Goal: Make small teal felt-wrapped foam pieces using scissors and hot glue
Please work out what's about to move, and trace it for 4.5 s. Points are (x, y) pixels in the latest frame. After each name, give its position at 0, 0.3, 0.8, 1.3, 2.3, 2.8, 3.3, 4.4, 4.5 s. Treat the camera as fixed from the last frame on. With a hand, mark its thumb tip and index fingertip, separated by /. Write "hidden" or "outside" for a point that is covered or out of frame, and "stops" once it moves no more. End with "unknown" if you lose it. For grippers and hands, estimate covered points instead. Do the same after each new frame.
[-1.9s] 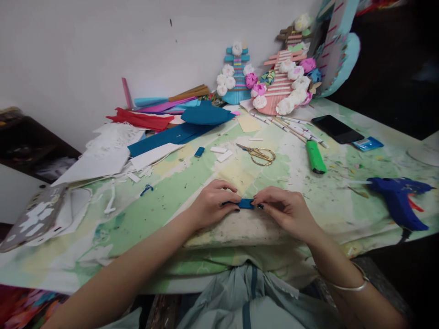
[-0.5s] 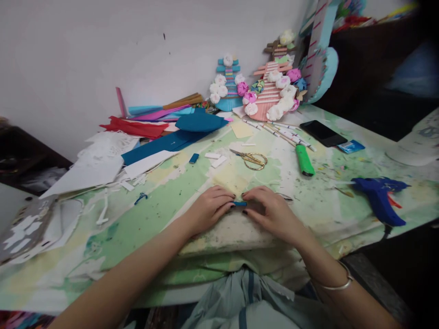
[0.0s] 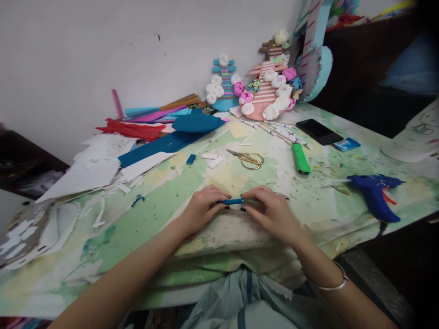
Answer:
gold scissors: (246, 159) (246, 159) (246, 159) (246, 159) (233, 162) (229, 172) (229, 169) (229, 172) (224, 176)
teal felt-wrapped foam strip: (232, 202) (233, 203) (232, 204) (219, 195) (206, 179) (205, 185) (206, 189) (211, 193) (211, 195)
left hand: (228, 204)/(234, 203) (230, 205)/(233, 206) (232, 210)/(236, 204) (228, 199)/(231, 202) (214, 181)/(215, 178) (212, 180)/(207, 173) (215, 187)/(210, 177) (219, 195)/(208, 179) (219, 196)/(208, 180)
right hand: (246, 206)/(243, 201) (246, 207)/(244, 201) (250, 207)/(245, 206) (261, 168)/(255, 171) (236, 168)/(233, 160) (225, 180)/(228, 178) (225, 180)/(232, 179) (222, 185)/(227, 180) (217, 190)/(219, 182)

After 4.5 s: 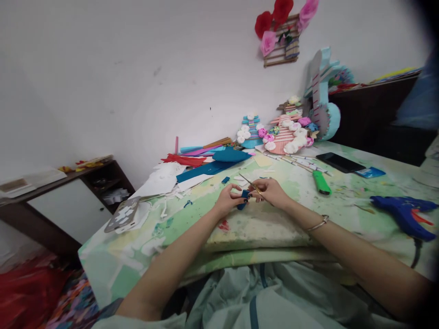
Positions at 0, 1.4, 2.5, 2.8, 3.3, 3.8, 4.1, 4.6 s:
teal felt-wrapped foam strip: (243, 199) (244, 198) (244, 198) (243, 199) (239, 190) stops
left hand: (250, 199)/(241, 190) (232, 180)/(228, 192) (242, 191)/(240, 191) (238, 184)/(241, 189) (243, 194)/(242, 189) stops
right hand: (248, 194)/(249, 192) (249, 193)/(250, 188) (249, 196)/(249, 189) (249, 195)/(250, 190) (250, 191)/(253, 190) (249, 196)/(255, 195) stops

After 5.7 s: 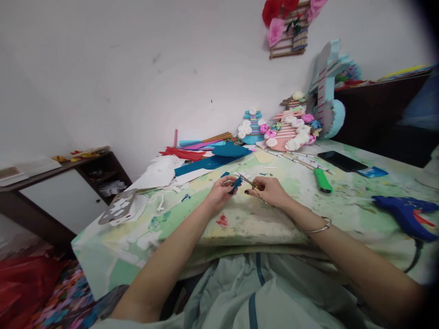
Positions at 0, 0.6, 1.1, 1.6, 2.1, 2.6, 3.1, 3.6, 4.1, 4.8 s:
left hand: (238, 187)/(237, 180) (236, 185)/(235, 178) (237, 183)/(236, 180) (240, 186)/(238, 181) (239, 186)/(238, 181) (240, 187)/(239, 181) (240, 187)/(239, 183) (242, 190)/(242, 185) (242, 188)/(242, 185) (239, 188)/(245, 183)

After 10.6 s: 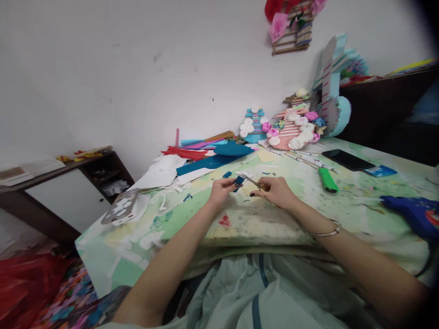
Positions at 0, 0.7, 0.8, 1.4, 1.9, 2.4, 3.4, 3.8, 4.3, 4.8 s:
teal felt-wrapped foam strip: (238, 183) (243, 187) (242, 189) (251, 192) (250, 188) (244, 190) (246, 190) (243, 184) (243, 187) (240, 182)
left hand: (241, 184)/(240, 180) (246, 190)/(244, 186) (246, 193)/(245, 188) (248, 194)/(252, 189) (245, 190)/(245, 184) (249, 199)/(248, 186) (248, 195)/(247, 191) (245, 191)/(244, 188) (241, 192)/(243, 190) (241, 187)/(240, 185)
right hand: (250, 191)/(263, 193) (258, 183)/(253, 180) (254, 189)/(249, 184) (260, 185)/(251, 184) (252, 191)/(251, 191) (252, 196)/(251, 199) (251, 196)/(246, 194) (268, 187)/(271, 185) (269, 186)/(270, 182) (262, 180)/(260, 182)

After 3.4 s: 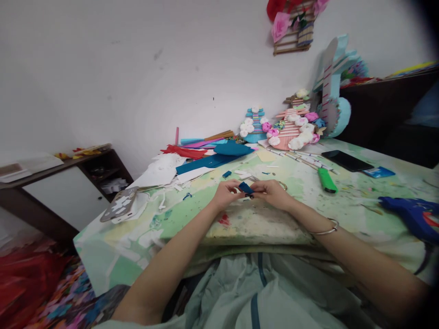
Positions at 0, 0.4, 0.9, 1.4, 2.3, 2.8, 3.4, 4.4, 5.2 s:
gold scissors: (266, 183) (265, 186) (266, 185) (262, 179) (257, 185) (257, 186) (256, 186) (256, 187) (264, 179)
teal felt-wrapped foam strip: (246, 189) (243, 184) (243, 186) (240, 181) (236, 176) (241, 179) stops
left hand: (248, 194)/(247, 190) (245, 190)/(244, 187) (241, 192)/(242, 190) (241, 186)/(240, 184) (237, 177)/(235, 179) (243, 181)/(243, 181) stops
right hand: (251, 195)/(246, 193) (267, 187)/(271, 184) (268, 186)/(270, 182) (262, 180)/(259, 181) (252, 189)/(263, 195) (251, 190)/(263, 195) (251, 189)/(264, 195) (251, 190)/(266, 198) (255, 180)/(268, 189)

